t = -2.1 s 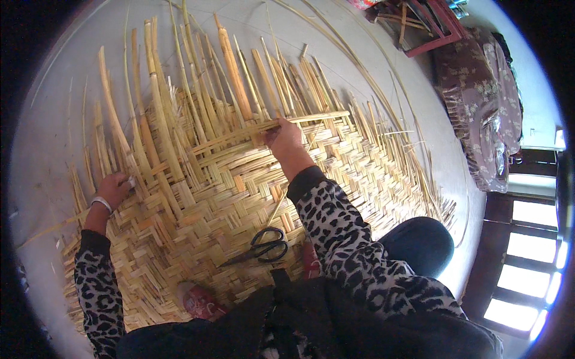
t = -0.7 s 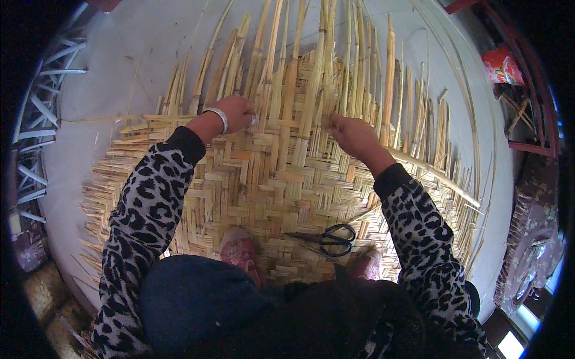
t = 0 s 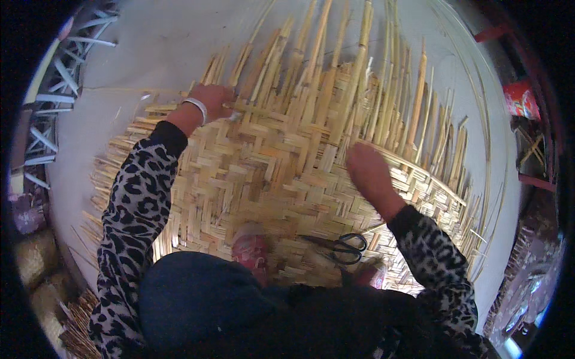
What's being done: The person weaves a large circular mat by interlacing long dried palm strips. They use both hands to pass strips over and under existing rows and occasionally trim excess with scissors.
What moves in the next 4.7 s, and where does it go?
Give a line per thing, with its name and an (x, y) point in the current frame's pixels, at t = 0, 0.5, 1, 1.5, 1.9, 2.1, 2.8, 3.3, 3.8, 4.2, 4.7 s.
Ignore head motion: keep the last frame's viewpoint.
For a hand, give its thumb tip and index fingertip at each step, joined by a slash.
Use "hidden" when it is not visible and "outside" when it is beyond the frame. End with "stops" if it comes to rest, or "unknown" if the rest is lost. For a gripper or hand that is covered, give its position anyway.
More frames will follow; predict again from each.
black scissors: (338, 246) (327, 249) (295, 211) (289, 192) (292, 194) (288, 196) (139, 152) (173, 146) (303, 211) stops
long thin palm strip: (220, 102) (190, 89) (174, 84) (156, 95) (157, 96) (155, 98) (152, 105) (223, 97) (223, 97) (242, 102) (272, 92)
palm strip offcut: hidden hidden hidden hidden hidden hidden hidden (118, 128) (185, 193) (232, 212) (232, 212)
left hand: (225, 110)/(225, 102) (187, 99)/(189, 97) (159, 87)/(163, 87) (142, 95)/(143, 96) (141, 100)/(141, 102) (138, 102)/(138, 104) (121, 115)/(123, 119) (152, 125)/(155, 127) (281, 218)/(279, 221) (214, 102)/(222, 100) (270, 96)/(264, 87)
right hand: (350, 170)/(352, 167) (331, 247)/(331, 242) (306, 219)/(300, 208) (306, 196)/(300, 184) (312, 199)/(305, 185) (301, 206)/(302, 189) (131, 144)/(151, 166) (169, 142)/(186, 162) (309, 194)/(313, 183) (284, 118)/(286, 111) (276, 112)/(284, 108)

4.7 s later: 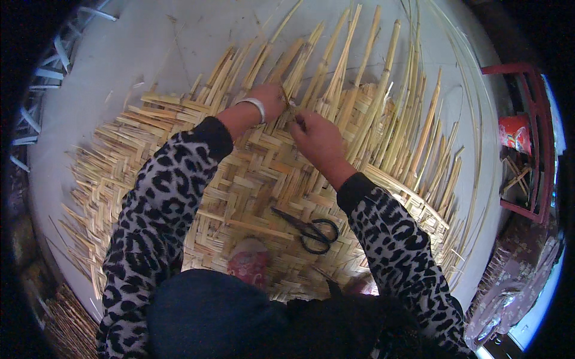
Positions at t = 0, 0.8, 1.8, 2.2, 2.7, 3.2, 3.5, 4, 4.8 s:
long thin palm strip: (287, 101) (298, 92) (226, 104) (255, 78) (258, 72) (261, 83) (256, 90) (227, 99) (227, 107)
left hand: (284, 104)/(278, 93) (285, 101)/(286, 96) (209, 102)/(215, 91) (235, 89)/(236, 79) (243, 98)/(239, 95) (248, 97)/(245, 95) (246, 92)/(243, 93) (215, 97)/(219, 88) (211, 133)/(199, 111)
right hand: (293, 126)/(300, 122) (293, 126)/(298, 119) (246, 118)/(252, 112) (249, 107)/(258, 106) (251, 110)/(260, 107) (255, 106)/(260, 106) (256, 106)/(263, 105) (256, 112)/(255, 107) (264, 160)/(252, 141)

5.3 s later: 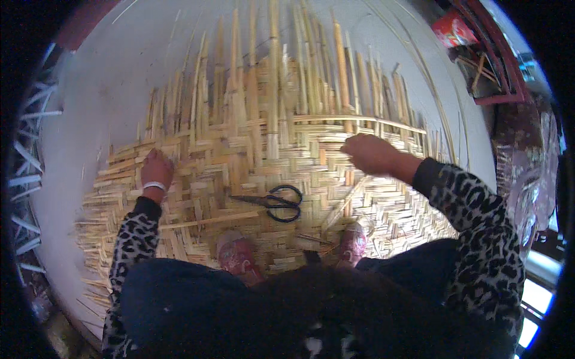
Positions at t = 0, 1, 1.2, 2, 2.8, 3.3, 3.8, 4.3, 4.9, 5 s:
flat pale palm strip: (368, 118) (365, 95) (322, 61) (283, 64) (284, 65) (287, 71) (285, 75) (304, 87) (338, 75) (338, 75)
wide orange palm strip: (341, 67) (341, 67) (336, 74) (345, 81) (345, 82) (341, 80) (333, 88) (346, 81) stops
left hand: (169, 162)/(163, 159) (301, 119)/(292, 115) (299, 115)/(289, 114) (296, 110)/(287, 113) (298, 111)/(287, 114) (301, 113)/(291, 114) (300, 112)/(289, 113) (303, 118)/(298, 113) (301, 116)/(294, 114) (300, 117)/(294, 115)
right hand: (352, 160)/(344, 151) (356, 98)/(348, 96) (329, 83)/(335, 83) (332, 94)/(338, 99) (334, 91)/(334, 91) (328, 80)/(328, 79) (313, 82)/(320, 84) (334, 73)/(325, 71) (369, 68)/(366, 60) (369, 71)/(366, 64)

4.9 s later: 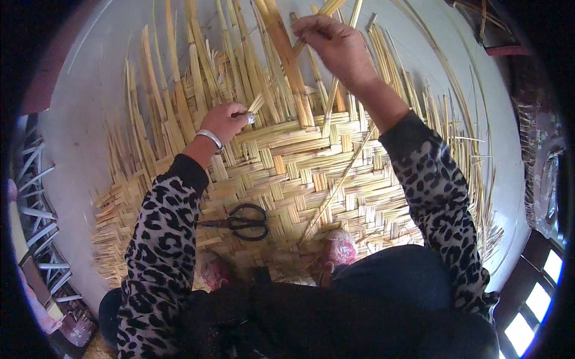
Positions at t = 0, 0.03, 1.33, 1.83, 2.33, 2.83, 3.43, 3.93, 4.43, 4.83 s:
flat pale palm strip: (301, 45) (301, 45) (358, 101) (349, 96) (349, 96) (349, 96) (358, 85) (296, 52) (345, 58) (335, 47)
short narrow palm strip: (339, 184) (339, 184) (339, 184) (346, 156) (324, 175) (328, 194) stops
left hand: (249, 117)/(245, 114) (248, 118)/(245, 115) (244, 146)/(247, 126) (275, 158)/(273, 139) (303, 187)/(303, 181) (300, 138)/(301, 119) (327, 110)/(318, 106) (314, 99)/(307, 101) (315, 103)/(311, 102) (316, 102)/(314, 102)
right hand: (304, 34)/(300, 24) (306, 39)/(300, 29) (358, 108)/(354, 100) (357, 171)/(350, 165) (349, 178)/(346, 172) (358, 157)/(352, 149) (385, 88)/(369, 90) (328, 87)/(331, 85) (358, 80)/(351, 74) (368, 47)/(365, 42)

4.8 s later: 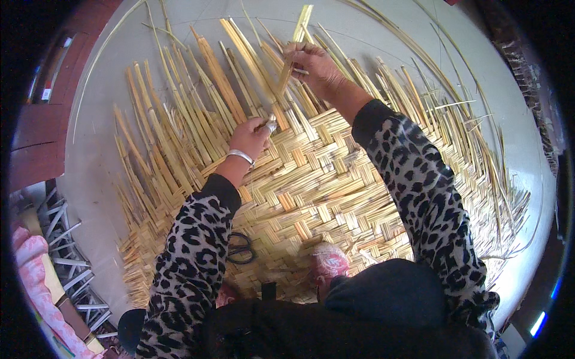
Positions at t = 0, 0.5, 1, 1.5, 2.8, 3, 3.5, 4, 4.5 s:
flat pale palm strip: (290, 61) (334, 109) (334, 106) (294, 73) (309, 90) (329, 76) (343, 103) (357, 94) (335, 71)
left hand: (269, 127)/(269, 126) (274, 131)/(271, 128) (317, 119)/(309, 109) (307, 105)/(299, 109) (307, 107)/(302, 111) (308, 112)/(306, 114) (301, 117)/(302, 109) (353, 103)/(349, 93) (349, 86)/(338, 85)
right hand: (287, 56)/(284, 53) (347, 100)/(342, 96) (353, 98)/(348, 96) (321, 86)/(320, 75) (315, 81)/(311, 81) (328, 77)/(321, 74) (349, 98)/(349, 93) (392, 81)/(383, 87) (346, 57)/(349, 66)

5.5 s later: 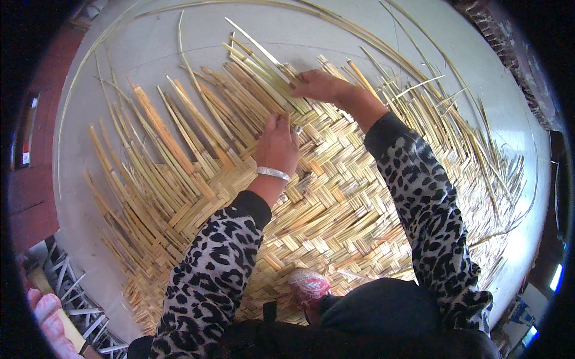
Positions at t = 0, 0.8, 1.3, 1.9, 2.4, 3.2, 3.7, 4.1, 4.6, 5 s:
flat pale palm strip: (287, 117) (229, 167) (229, 167) (229, 167) (229, 167) (229, 167) (229, 167) (229, 167) (229, 167) hidden
short narrow palm strip: hidden hidden (259, 246) (259, 246) (259, 246) (246, 253) (250, 251) (257, 259) (254, 275) (254, 275)
long yellow-green palm strip: hidden (128, 196) (128, 196) (128, 196) (128, 196) (139, 205) (134, 218) (134, 215) (132, 223) (136, 214)
left hand: (294, 132)/(288, 113) (283, 203)/(278, 180) (208, 194)/(203, 185) (225, 183)/(218, 183) (233, 274)/(224, 258) (166, 215)/(161, 215) (170, 234)/(171, 229) (174, 232)/(166, 229) (187, 251)/(179, 247) (176, 239)/(172, 234)
right hand: (292, 94)/(296, 86) (293, 144)/(287, 121) (279, 196)/(264, 181) (246, 196)/(227, 182) (266, 235)/(251, 225) (265, 247)/(268, 241) (273, 246)/(276, 240) (277, 253)/(276, 246) (254, 244)/(255, 235) (178, 230)/(174, 215)

